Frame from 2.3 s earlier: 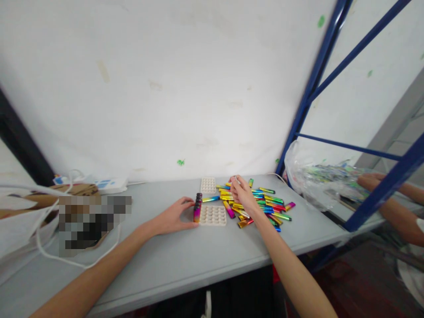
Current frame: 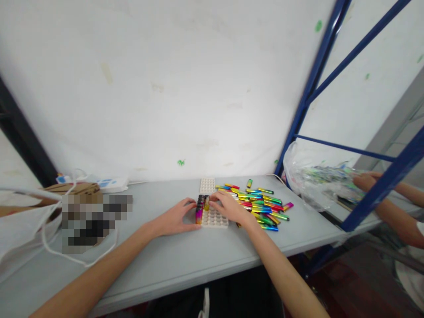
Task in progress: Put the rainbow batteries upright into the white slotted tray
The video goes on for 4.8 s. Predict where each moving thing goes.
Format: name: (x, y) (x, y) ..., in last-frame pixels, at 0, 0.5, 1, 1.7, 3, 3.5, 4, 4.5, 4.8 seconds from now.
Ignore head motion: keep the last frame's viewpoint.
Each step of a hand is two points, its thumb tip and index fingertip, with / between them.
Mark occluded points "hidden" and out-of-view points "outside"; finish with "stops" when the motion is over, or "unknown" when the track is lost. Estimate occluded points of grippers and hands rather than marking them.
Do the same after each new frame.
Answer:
blue and gold lighter: hidden (214, 199) (214, 197) hidden (208, 207) stops
right hand: (211, 203)/(210, 203) (218, 203)/(217, 201) (217, 195)/(217, 192) unknown

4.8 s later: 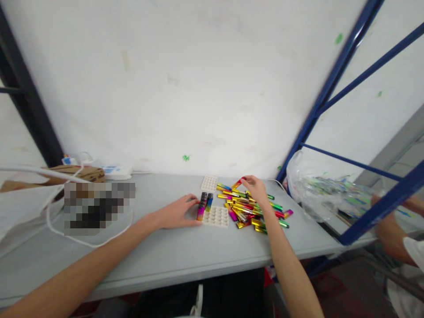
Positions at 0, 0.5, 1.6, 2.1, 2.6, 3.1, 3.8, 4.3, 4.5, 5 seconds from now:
red and gold lighter: (238, 184) (241, 184) (231, 194) (216, 208) (208, 207) stops
blue and gold lighter: (225, 186) (225, 186) (225, 186) (225, 186) (225, 186) (225, 186) (224, 187) (238, 180) (240, 183) (233, 190)
right hand: (241, 181)/(241, 180) (239, 179)/(239, 181) (228, 183)/(228, 199) (213, 198)/(217, 203) (205, 203)/(210, 203) (209, 204)/(214, 205) (226, 188)/(227, 188) (239, 177)/(240, 179) (243, 176)/(239, 180) (224, 185)/(230, 198)

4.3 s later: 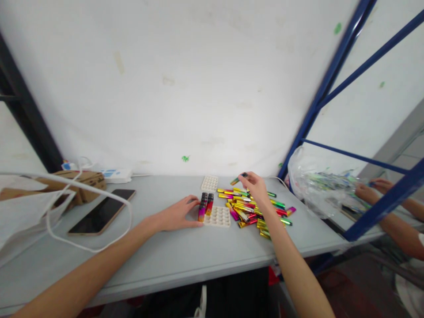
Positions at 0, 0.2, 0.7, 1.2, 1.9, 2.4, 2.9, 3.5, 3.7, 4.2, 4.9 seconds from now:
blue and gold lighter: (238, 179) (240, 182) (233, 189) (232, 192) (215, 205) (209, 209) stops
silver and gold lighter: hidden hidden hidden hidden hidden hidden hidden hidden (246, 194) (246, 185) (239, 182)
right hand: (239, 176)/(240, 179) (243, 176)/(240, 179) (225, 185)/(230, 198) (224, 189)/(230, 199) (212, 208)/(215, 212) (207, 217)/(216, 219) (241, 194)/(239, 198) (245, 198)/(244, 200) (243, 199)/(244, 202) (242, 184)/(242, 185) (233, 183)/(236, 186)

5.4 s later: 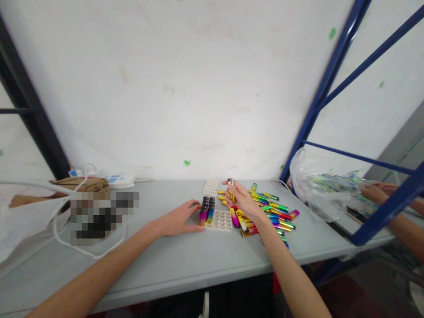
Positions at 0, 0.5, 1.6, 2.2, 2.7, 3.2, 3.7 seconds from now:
silver and gold lighter: (232, 190) (238, 191) (221, 213) (211, 219) stops
right hand: (229, 185)/(224, 186) (231, 185)/(239, 199) (214, 204)/(222, 213) (212, 216)/(214, 213) (223, 200)/(223, 198) (247, 202)/(245, 198) (245, 202)/(244, 200)

